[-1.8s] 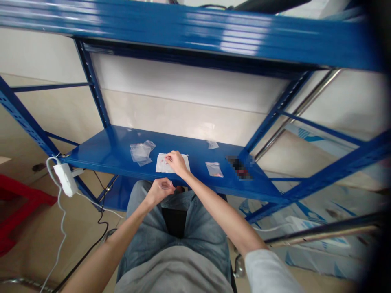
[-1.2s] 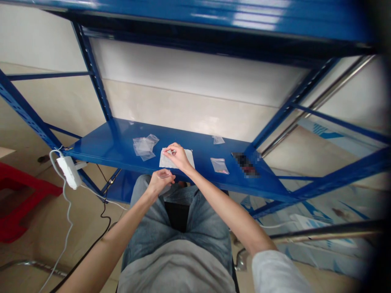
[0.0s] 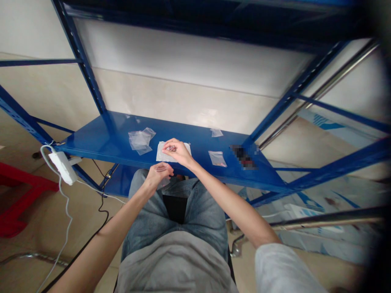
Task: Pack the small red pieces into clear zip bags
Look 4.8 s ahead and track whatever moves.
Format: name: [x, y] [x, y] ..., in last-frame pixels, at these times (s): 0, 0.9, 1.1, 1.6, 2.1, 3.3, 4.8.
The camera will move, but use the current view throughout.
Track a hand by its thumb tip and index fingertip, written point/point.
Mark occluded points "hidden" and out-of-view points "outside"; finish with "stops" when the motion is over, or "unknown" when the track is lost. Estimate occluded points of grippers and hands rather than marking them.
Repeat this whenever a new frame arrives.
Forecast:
clear zip bag: [162, 178] [164, 179] [164, 180] [165, 180] [165, 179] [176, 198] [191, 181]
left hand: [174, 170]/[172, 170] [174, 170]/[174, 171] [175, 172]/[174, 172] [176, 172]/[175, 171] [174, 167]/[173, 168] [189, 197]/[189, 195] [192, 191]/[187, 198]
right hand: [163, 151]/[163, 151] [170, 152]/[171, 153] [167, 152]/[168, 151] [173, 149]/[170, 150] [170, 151]/[169, 151] [184, 186]/[183, 186] [201, 173]/[198, 173]

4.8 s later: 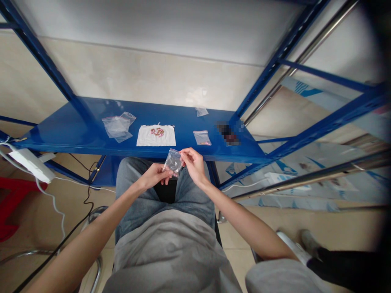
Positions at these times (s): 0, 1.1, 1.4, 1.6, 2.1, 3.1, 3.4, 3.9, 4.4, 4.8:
clear zip bag: [173, 162] [170, 167] [164, 170] [165, 170] [167, 168] [167, 175] [167, 177] [166, 174] [169, 178] [171, 171]
left hand: [175, 172]/[171, 179] [175, 177]/[174, 173] [163, 158]/[164, 164] [164, 159]/[164, 163] [163, 158]/[163, 162] [170, 165]/[170, 169] [169, 166]/[169, 172] [167, 163]/[166, 168] [168, 163]/[168, 171] [168, 164]/[168, 171]
right hand: [182, 153]/[181, 154] [177, 157]/[178, 152] [173, 162]/[174, 154] [173, 161]/[172, 166] [175, 159]/[174, 163] [171, 164]/[172, 171] [170, 165]/[172, 174] [172, 163]/[170, 170] [173, 163]/[170, 168] [175, 164]/[173, 167]

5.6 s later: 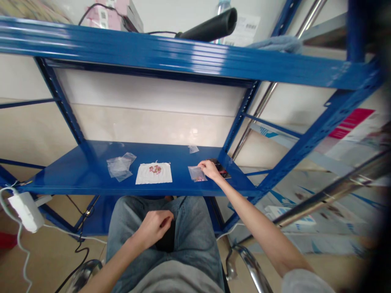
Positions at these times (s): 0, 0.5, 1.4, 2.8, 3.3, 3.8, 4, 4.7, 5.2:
clear zip bag: hidden hidden [155, 187] [163, 210] hidden hidden hidden [151, 202] [148, 199]
left hand: [170, 218]/[174, 222] [165, 239]/[165, 241] [156, 198]/[153, 185] [161, 214]/[168, 194] [161, 213]/[166, 210] [161, 221]/[167, 214] [161, 226]/[165, 223] [158, 202]/[156, 203] [159, 197]/[157, 199]
right hand: [200, 165]/[199, 167] [134, 169]/[131, 164] [161, 187]/[163, 182] [164, 211]/[159, 211] [163, 216]/[155, 216] [163, 228]/[157, 227] [164, 232]/[161, 234] [166, 173]/[162, 173] [162, 168]/[160, 169]

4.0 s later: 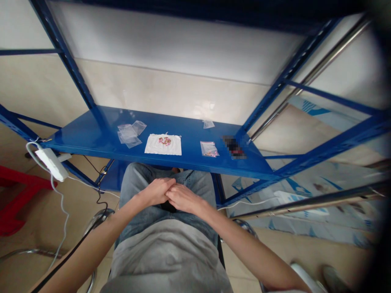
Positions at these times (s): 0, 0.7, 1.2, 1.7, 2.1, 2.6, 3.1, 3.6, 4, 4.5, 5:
left hand: [168, 193]/[172, 191] [167, 171]/[165, 172] [168, 167]/[166, 169] [169, 167]/[166, 169] [170, 169]/[167, 171] [173, 176]/[171, 176] [175, 180]/[173, 180] [171, 171]/[169, 172] [164, 163]/[167, 163] stops
right hand: [170, 198]/[168, 199] [177, 145]/[172, 144] [172, 140]/[170, 141] [167, 144]/[168, 144] [166, 144]/[167, 144] [169, 171]/[170, 172] [175, 167]/[171, 168] [170, 139]/[168, 139] [166, 143]/[165, 144] [159, 146]/[160, 146] [169, 138]/[168, 139]

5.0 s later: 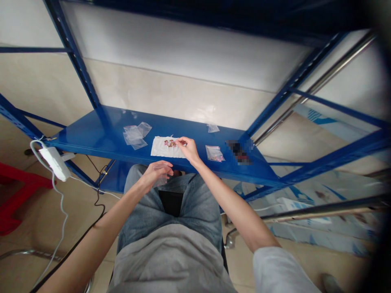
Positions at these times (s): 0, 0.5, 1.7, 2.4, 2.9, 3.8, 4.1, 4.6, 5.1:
clear zip bag: [161, 177] [160, 176] [161, 177] [161, 175] [162, 179] [181, 174] [183, 173] [182, 169] [188, 176]
left hand: [171, 169]/[173, 166] [170, 165]/[169, 168] [173, 170]/[171, 172] [171, 167]/[172, 167] [174, 171]/[173, 173] [184, 183]/[186, 185] [186, 184]/[186, 182] [183, 180]/[185, 184] [187, 184]/[185, 186]
right hand: [176, 142]/[175, 143] [176, 145]/[175, 146] [181, 139]/[178, 139] [176, 144]/[175, 143] [172, 150]/[172, 150] [190, 168]/[190, 164] [190, 168]/[187, 173] [186, 179]/[185, 180] [194, 171]/[190, 176]

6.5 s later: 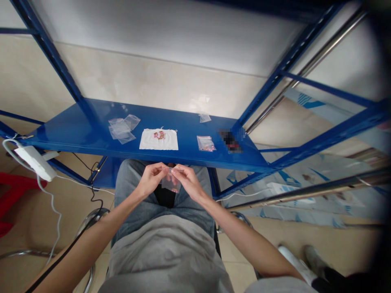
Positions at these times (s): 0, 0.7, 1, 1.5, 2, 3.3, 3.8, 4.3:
clear zip bag: [171, 181] [170, 176] [171, 174] [175, 176] [213, 136] [205, 139] stops
clear zip bag: hidden hidden hidden hidden hidden [121, 126] [154, 150] [175, 170]
left hand: [170, 168]/[170, 175] [168, 166]/[167, 174] [167, 166]/[167, 173] [172, 170]/[169, 178] [174, 180]/[165, 189] [172, 190]/[172, 190] [169, 178]/[170, 182] [177, 179]/[173, 155]
right hand: [173, 170]/[173, 177] [175, 168]/[174, 175] [176, 167]/[177, 175] [180, 167]/[181, 173] [218, 130]/[216, 135] [123, 128]/[123, 132] [166, 147]/[166, 148] [171, 174]/[169, 173]

